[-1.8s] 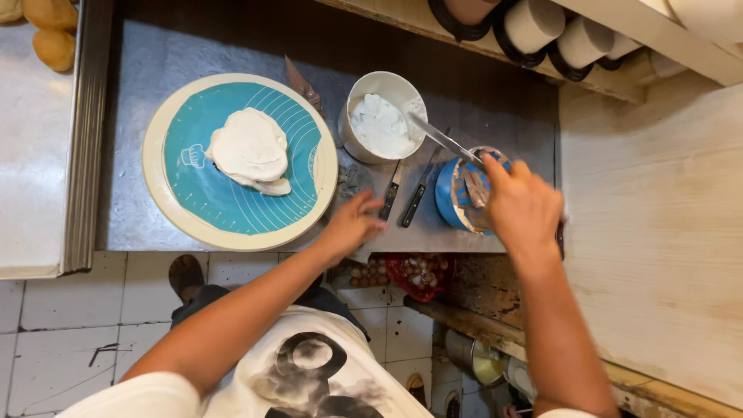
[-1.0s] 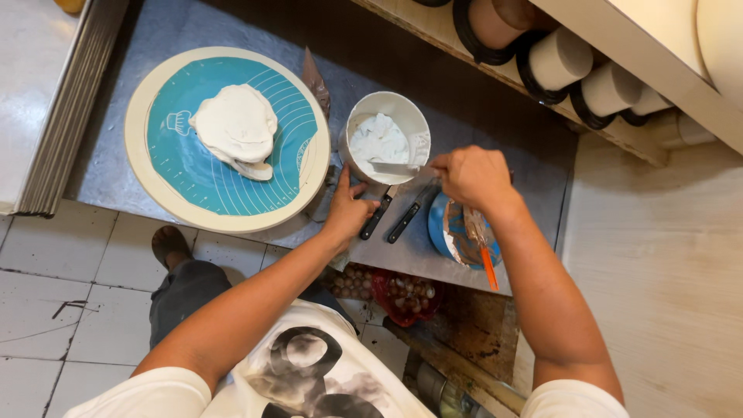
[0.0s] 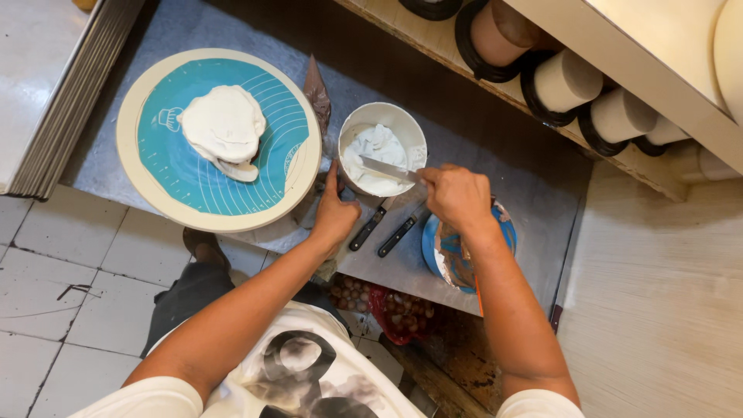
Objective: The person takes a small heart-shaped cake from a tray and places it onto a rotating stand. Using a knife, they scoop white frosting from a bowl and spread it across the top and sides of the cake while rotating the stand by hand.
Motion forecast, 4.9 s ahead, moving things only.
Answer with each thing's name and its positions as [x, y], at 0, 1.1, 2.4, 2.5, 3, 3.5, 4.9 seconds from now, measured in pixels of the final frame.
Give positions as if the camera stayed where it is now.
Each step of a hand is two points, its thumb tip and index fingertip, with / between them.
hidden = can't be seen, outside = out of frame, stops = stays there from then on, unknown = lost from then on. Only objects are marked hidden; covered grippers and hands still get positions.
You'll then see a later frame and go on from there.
long metal icing spatula with dark handle: [416, 176] [414, 201] [433, 209] [428, 210] [233, 165] [59, 111] [89, 146]
cream and turquoise cake turntable: [218, 139] [218, 139] [218, 139] [218, 139] [221, 142] [203, 143] [210, 140]
small heart-shaped cake with white frosting: [222, 127] [222, 127] [222, 127] [222, 127] [225, 130] [202, 137] [212, 139]
left hand: [361, 212]/[337, 159] [362, 210]/[338, 161] [317, 229]/[322, 212] [322, 250]/[320, 221] [196, 229]/[208, 235] [141, 206]/[150, 217] [106, 158]/[119, 162]
right hand: [425, 183]/[420, 178] [438, 221]/[432, 209] [450, 237]/[446, 231] [454, 244]/[450, 242] [272, 179]/[247, 162] [54, 105]/[53, 100] [89, 122]/[79, 133]

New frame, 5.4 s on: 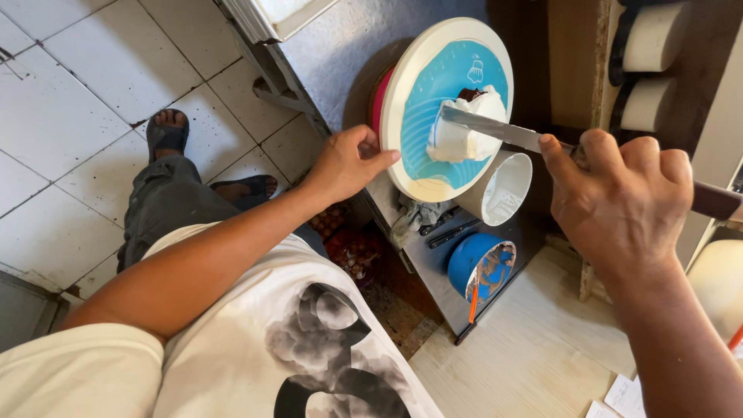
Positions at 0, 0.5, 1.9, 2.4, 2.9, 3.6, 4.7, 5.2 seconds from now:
long metal icing spatula with dark handle: [540, 142] [534, 139] [529, 142] [528, 140] [524, 146] [540, 133] [551, 120] [531, 158]
left hand: [397, 154]/[376, 157] [392, 160]/[374, 164] [389, 143]/[376, 146] [392, 121]/[378, 124] [397, 166]/[377, 163] [394, 156]/[372, 163] [398, 182]/[379, 183] [395, 162]/[372, 170]
right hand: [591, 141]/[546, 136] [550, 151]/[546, 125] [564, 137]/[544, 138] [572, 137]/[540, 135] [560, 137]/[533, 139] [564, 123]/[556, 135] [564, 125]/[565, 115] [554, 145]/[549, 161]

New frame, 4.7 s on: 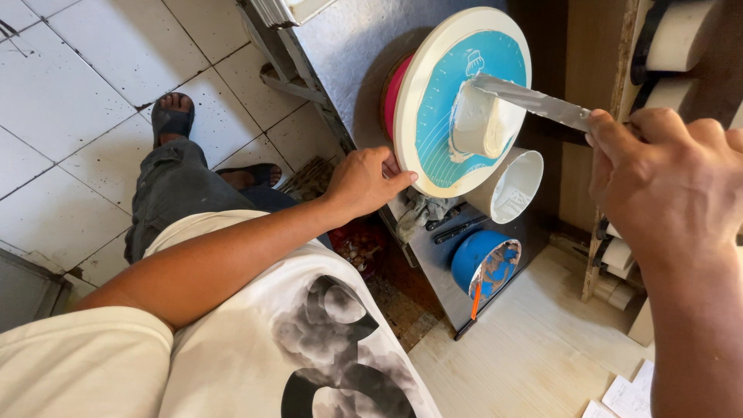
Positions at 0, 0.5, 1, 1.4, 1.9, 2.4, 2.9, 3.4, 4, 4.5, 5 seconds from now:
long metal icing spatula with dark handle: [580, 118] [558, 158] [552, 155] [552, 165] [574, 155] [559, 153] [560, 141] [556, 148] [551, 151] [552, 159] [545, 156]
left hand: [414, 177]/[393, 177] [412, 156]/[388, 164] [409, 133]/[392, 140] [412, 161]/[391, 163] [416, 153]/[391, 154] [410, 131]/[393, 135] [409, 130]/[392, 136] [410, 130]/[395, 133] [414, 112]/[398, 116] [412, 119]/[397, 123] [413, 103]/[400, 107]
right hand: [594, 125]/[595, 114] [583, 145]/[577, 162] [577, 144]/[574, 158] [577, 149]/[578, 174] [599, 151]/[594, 159] [572, 139]/[584, 156] [588, 132]/[576, 141] [577, 138]/[578, 150] [580, 149]/[565, 151] [569, 149]/[571, 163] [577, 149]/[559, 157]

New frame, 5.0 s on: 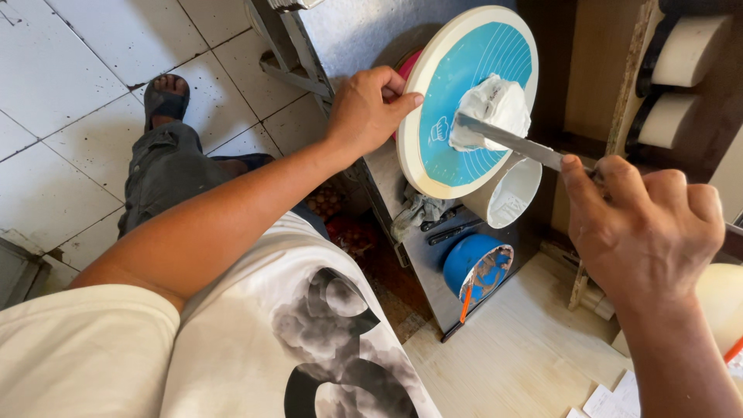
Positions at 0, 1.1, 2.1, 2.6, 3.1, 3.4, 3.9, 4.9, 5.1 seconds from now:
long metal icing spatula with dark handle: [554, 159] [560, 152] [567, 147] [591, 127] [569, 150] [562, 164] stops
left hand: [420, 98]/[405, 101] [427, 105]/[397, 114] [412, 133]/[386, 141] [411, 158]/[389, 159] [411, 154]/[389, 157] [412, 147]/[390, 153] [416, 145]/[391, 143] [413, 155]/[386, 159] [417, 140]/[392, 139]
right hand: [586, 154]/[568, 161] [579, 152]/[574, 153] [592, 149]/[587, 149] [608, 130]/[608, 135] [588, 154]/[588, 157] [581, 160]/[589, 176] [581, 158]/[583, 165] [582, 164]/[582, 166] [571, 155]/[583, 164]

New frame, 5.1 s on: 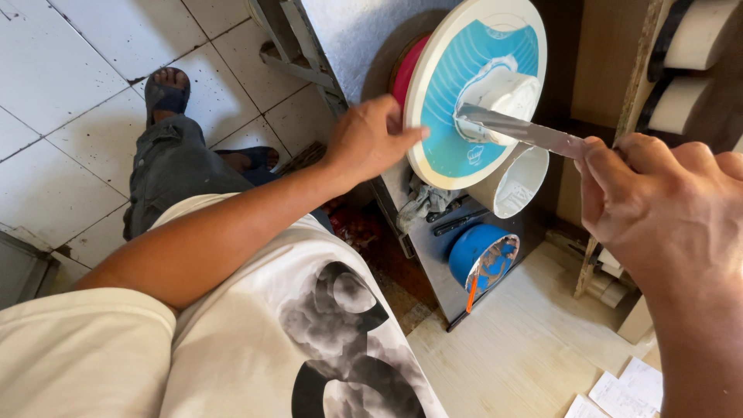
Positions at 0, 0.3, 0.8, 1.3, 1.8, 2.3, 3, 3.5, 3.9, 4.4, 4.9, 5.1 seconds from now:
long metal icing spatula with dark handle: [574, 147] [578, 145] [575, 157] [573, 155] [575, 140] [580, 128] [577, 141] [577, 134] [573, 141] [581, 137] [593, 116] [603, 99]
left hand: [426, 130]/[400, 129] [422, 127]/[400, 127] [422, 128]/[398, 132] [428, 92]/[408, 98] [425, 99]/[404, 104] [429, 130]/[399, 131] [433, 110]/[399, 121] [430, 79]/[411, 87] [419, 127]/[395, 135] [423, 129]/[392, 134] [421, 144]/[392, 151] [420, 153]/[394, 154]
right hand: [586, 144]/[599, 153] [594, 138]/[604, 160] [597, 153]/[601, 168] [593, 159]/[586, 157] [603, 138]/[591, 142] [601, 126]/[592, 131] [595, 140]/[591, 142] [602, 129]/[594, 135] [590, 139]/[592, 147] [597, 136]/[599, 141] [611, 117]/[606, 118] [623, 102]/[623, 96]

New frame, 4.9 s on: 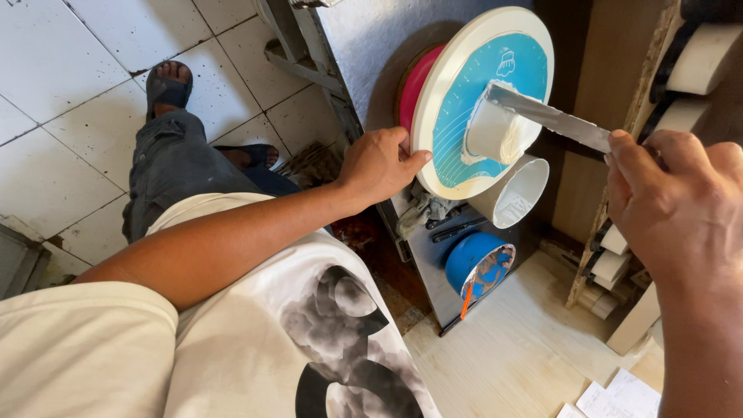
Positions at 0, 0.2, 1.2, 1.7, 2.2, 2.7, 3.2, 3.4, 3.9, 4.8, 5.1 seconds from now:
long metal icing spatula with dark handle: [600, 138] [611, 122] [492, 252] [474, 257] [512, 240] [528, 194] [517, 186] [514, 193] [513, 204] [510, 211] [500, 215]
cream and turquoise cake turntable: [482, 103] [483, 104] [497, 104] [497, 104] [494, 106] [484, 99] [482, 100] [484, 98] [491, 105] stops
small heart-shaped cake with white frosting: [505, 123] [507, 122] [526, 122] [526, 122] [520, 125] [500, 109] [500, 109] [504, 111] [516, 122] stops
left hand: [428, 155]/[399, 161] [427, 164]/[401, 163] [414, 235]/[421, 224] [450, 241]/[470, 214] [448, 108]/[429, 130] [565, 28]/[543, 39] [559, 25]/[535, 40] [535, 26]/[514, 41] [455, 96]/[432, 107] [449, 105]/[431, 112] [450, 97]/[435, 104]
right hand: [618, 140]/[613, 141] [630, 126]/[631, 120] [473, 274]/[485, 262] [462, 273]/[445, 273] [493, 265]/[504, 251] [513, 209]/[530, 198] [502, 206]/[517, 192] [499, 214]/[514, 199] [492, 229]/[512, 216] [488, 240]/[506, 225] [481, 245]/[498, 229]

